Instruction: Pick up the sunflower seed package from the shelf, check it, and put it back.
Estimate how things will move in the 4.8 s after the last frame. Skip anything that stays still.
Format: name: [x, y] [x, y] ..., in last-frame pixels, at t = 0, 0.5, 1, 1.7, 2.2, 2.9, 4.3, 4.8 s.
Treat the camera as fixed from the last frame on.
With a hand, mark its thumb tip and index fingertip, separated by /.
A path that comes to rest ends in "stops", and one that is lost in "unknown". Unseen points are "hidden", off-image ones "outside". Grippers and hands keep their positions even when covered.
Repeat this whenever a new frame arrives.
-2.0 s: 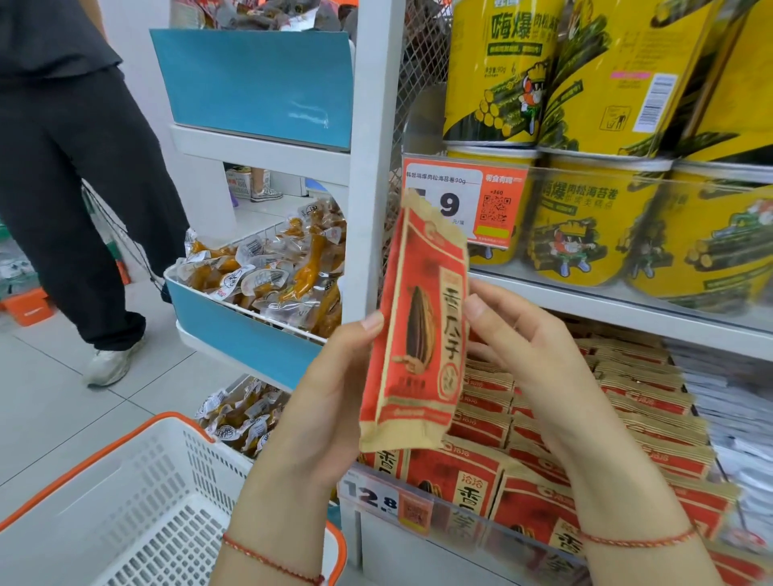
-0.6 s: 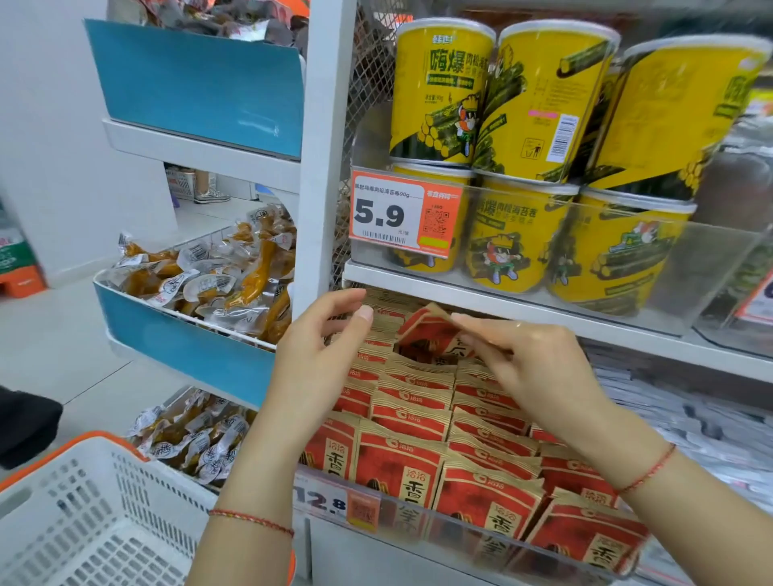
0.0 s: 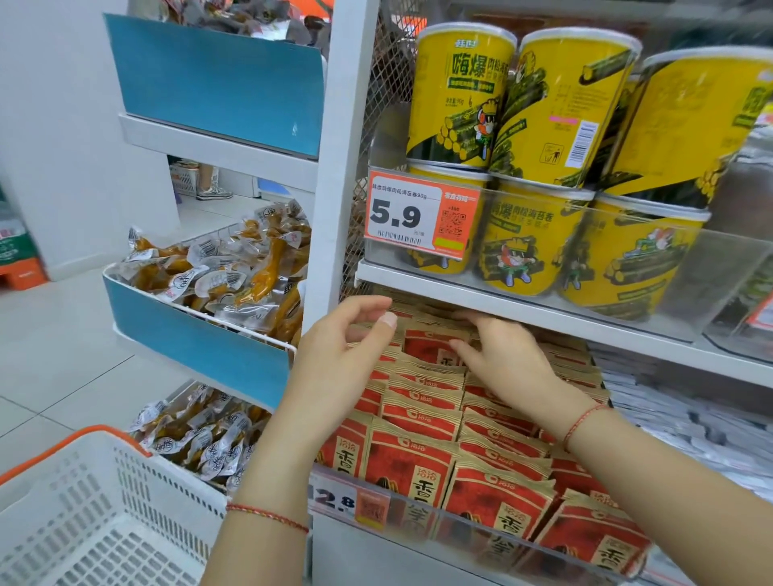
red and tan sunflower seed packet: [432, 346] [439, 341] [453, 338] stops
red and tan sunflower seed packet: hidden [431, 362] [431, 362] [429, 356] [455, 320] [423, 316] [448, 361] [355, 306]
left hand: [390, 310]/[396, 293] [400, 322]/[410, 306] [407, 333]/[412, 317] [363, 304]/[380, 293] [445, 339]/[435, 308] [400, 313]/[417, 306] [486, 404]/[456, 298] [388, 313]/[331, 267]
right hand: [447, 334]/[451, 308] [452, 339]/[465, 372] [440, 339]/[445, 327] [452, 342]/[453, 346] [493, 232]/[480, 234] [475, 243]/[446, 256] [476, 280]/[464, 287] [415, 363]/[403, 371]

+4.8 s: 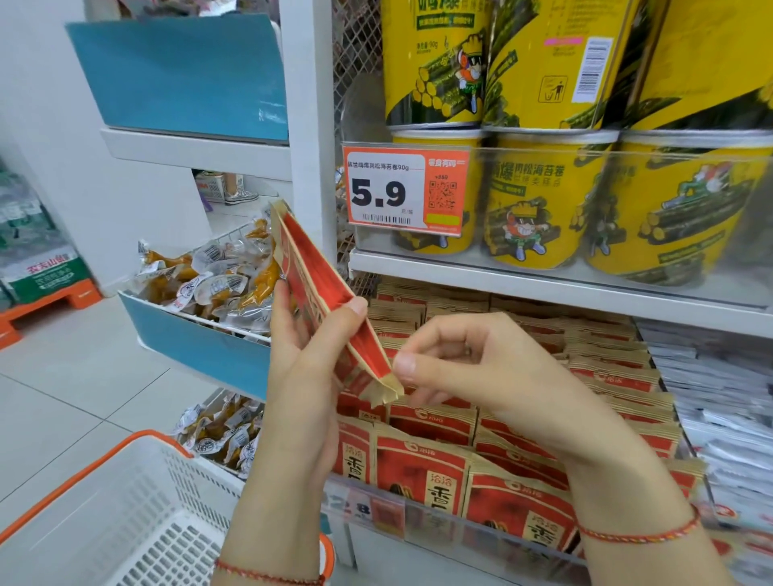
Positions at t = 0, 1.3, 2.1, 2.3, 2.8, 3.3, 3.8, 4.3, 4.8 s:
red and tan sunflower seed packet: [332, 304] [332, 276] [413, 293] [415, 292] [436, 282] [492, 255] [481, 259] [409, 270] [366, 274]
left hand: [370, 309]/[315, 261] [377, 312]/[343, 267] [395, 334]/[387, 265] [399, 337]/[388, 262] [400, 321]/[390, 298] [380, 323]/[399, 324] [364, 320]/[388, 328] [408, 319]/[394, 270] [341, 301]/[366, 273]
right hand: [397, 367]/[391, 374] [416, 318]/[400, 337] [458, 261]/[437, 233] [461, 261]/[440, 233] [434, 277]/[433, 242] [453, 269]/[462, 241] [454, 276]/[448, 251] [385, 304]/[414, 257] [421, 302]/[405, 301]

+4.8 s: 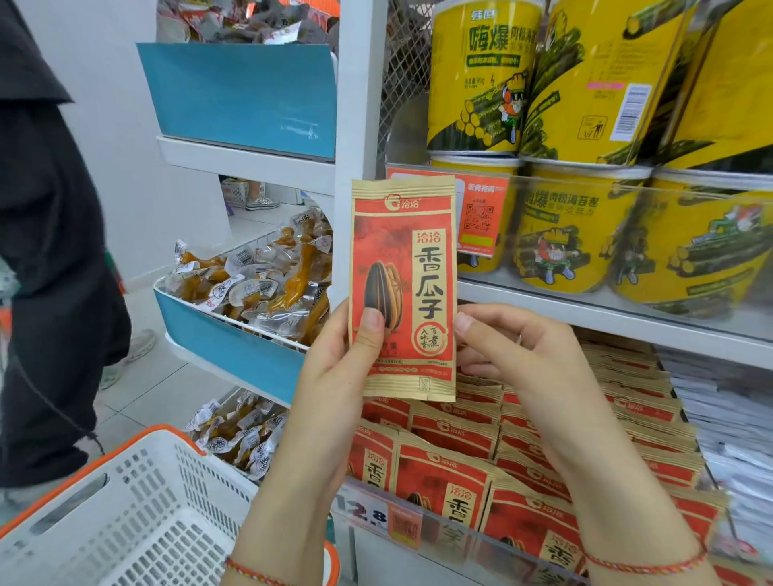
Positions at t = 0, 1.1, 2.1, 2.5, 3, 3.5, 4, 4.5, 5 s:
red and tan sunflower seed packet: [405, 288] [478, 329] [465, 361] stops
red and tan sunflower seed packet: hidden hidden [464, 370] [464, 370] [460, 374] [453, 342] [435, 332] [459, 332] [469, 354]
left hand: [381, 311]/[403, 287] [407, 331]/[418, 286] [438, 377]/[439, 348] [437, 375]/[437, 343] [438, 373]/[437, 342] [412, 319]/[391, 274] [401, 328]/[419, 331] [417, 326]/[437, 329] [427, 331]/[468, 352]
right hand: [455, 318]/[439, 315] [459, 352]/[451, 308] [510, 346]/[508, 339] [484, 354]/[485, 354] [474, 362]/[477, 365] [487, 273]/[485, 282] [521, 205]/[479, 222] [506, 266]/[480, 265] [502, 267]/[484, 277]

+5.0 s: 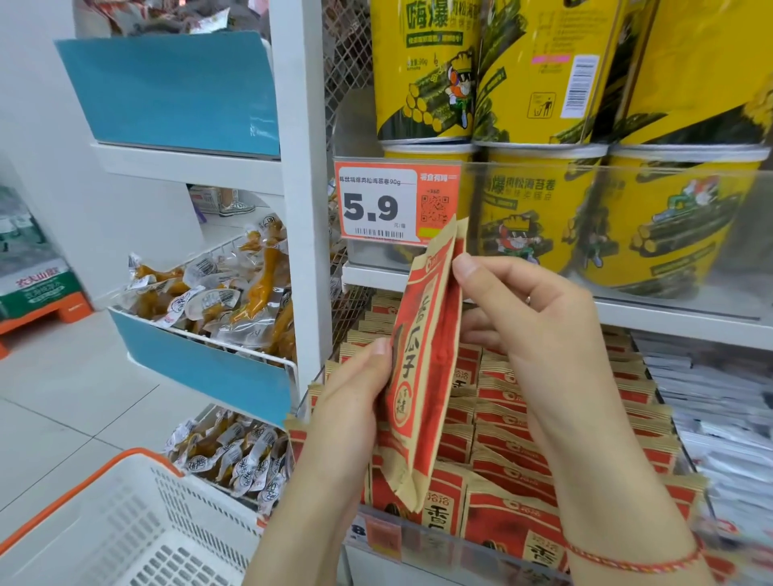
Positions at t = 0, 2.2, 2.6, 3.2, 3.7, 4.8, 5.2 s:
red and tan sunflower seed packet: [423, 360] [312, 317] [324, 345] [388, 371] [383, 337] [322, 305] [332, 305]
right hand: [457, 261]/[440, 273] [392, 347]/[384, 383] [424, 307]/[413, 321] [459, 275]/[436, 315] [464, 273]/[443, 302] [359, 382]/[367, 415] [371, 385]/[375, 417]

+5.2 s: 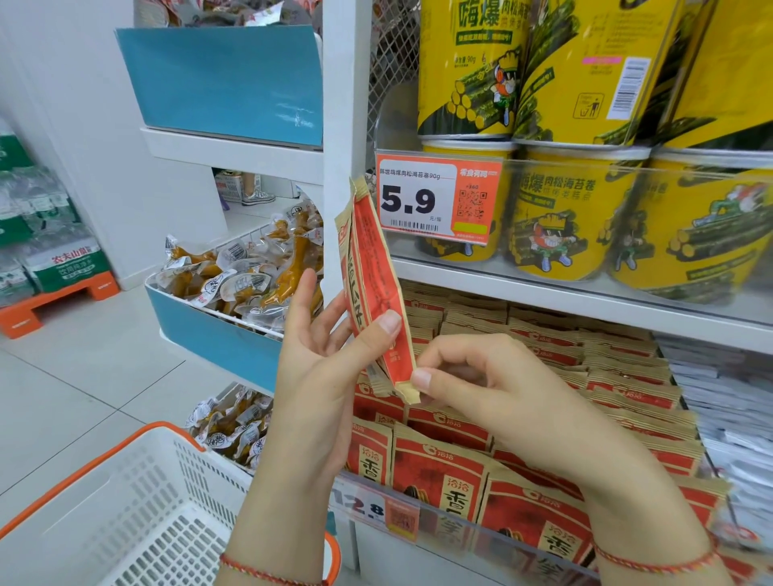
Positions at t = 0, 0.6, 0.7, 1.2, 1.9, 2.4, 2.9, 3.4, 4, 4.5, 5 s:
red and tan sunflower seed packet: [376, 290] [416, 300] [430, 307] [458, 290] [488, 307] [480, 346] [459, 357] [455, 374] [473, 379] stops
red and tan sunflower seed packet: hidden hidden hidden hidden [470, 405] [470, 405] [470, 405] [470, 405] [470, 405] [457, 383] [482, 295]
left hand: [392, 332]/[321, 261] [419, 312]/[462, 311] [420, 305]/[461, 320] [426, 329]/[421, 295] [457, 377]/[450, 357] [454, 381]/[446, 371] [453, 379]/[448, 369] [450, 382]/[447, 373] [447, 383]/[449, 353] [444, 381]/[447, 375] [384, 295]/[402, 278]
right hand: [404, 369]/[406, 400] [450, 315]/[446, 257] [464, 308]/[462, 264] [469, 305]/[473, 278] [483, 314]/[480, 307] [493, 329]/[503, 335] [496, 335]/[490, 330] [476, 354]/[486, 378] [450, 375]/[481, 407] [470, 340]/[468, 345] [565, 169]/[556, 178]

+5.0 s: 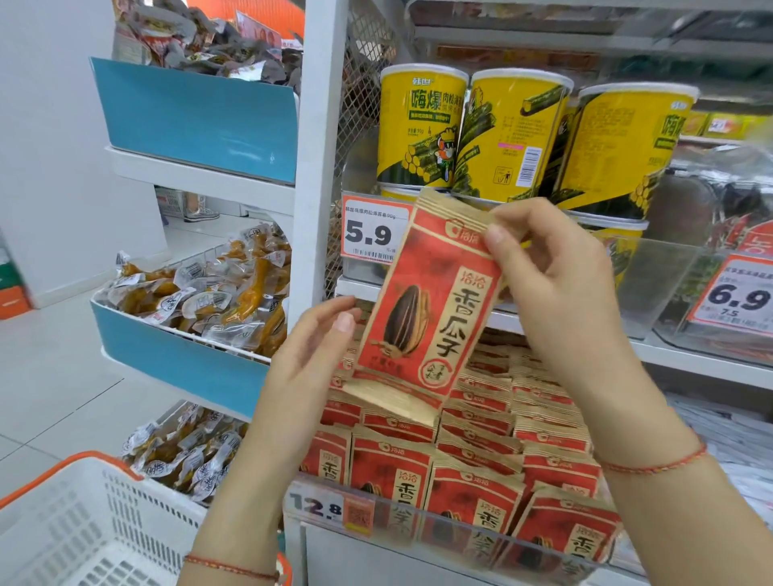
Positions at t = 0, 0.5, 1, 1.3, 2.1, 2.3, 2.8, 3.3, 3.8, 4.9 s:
red and tan sunflower seed packet: [429, 308] [384, 358] [393, 364] [393, 366] [292, 324] [291, 324] [309, 315] [366, 338] [395, 345] [310, 302]
left hand: [353, 311]/[365, 297] [372, 350]/[379, 331] [358, 331]/[389, 343] [358, 337]/[385, 357] [256, 329]/[283, 312] [259, 324]/[285, 306] [276, 292]/[298, 277] [378, 363]/[379, 309] [386, 372]/[394, 321] [328, 328]/[256, 276]
right hand: [484, 223]/[479, 229] [442, 278]/[423, 278] [425, 299]/[409, 307] [420, 298]/[401, 312] [345, 365]/[330, 379] [346, 362]/[330, 379] [373, 351]/[348, 351] [397, 302]/[394, 308] [426, 305]/[409, 320] [350, 363]/[336, 377]

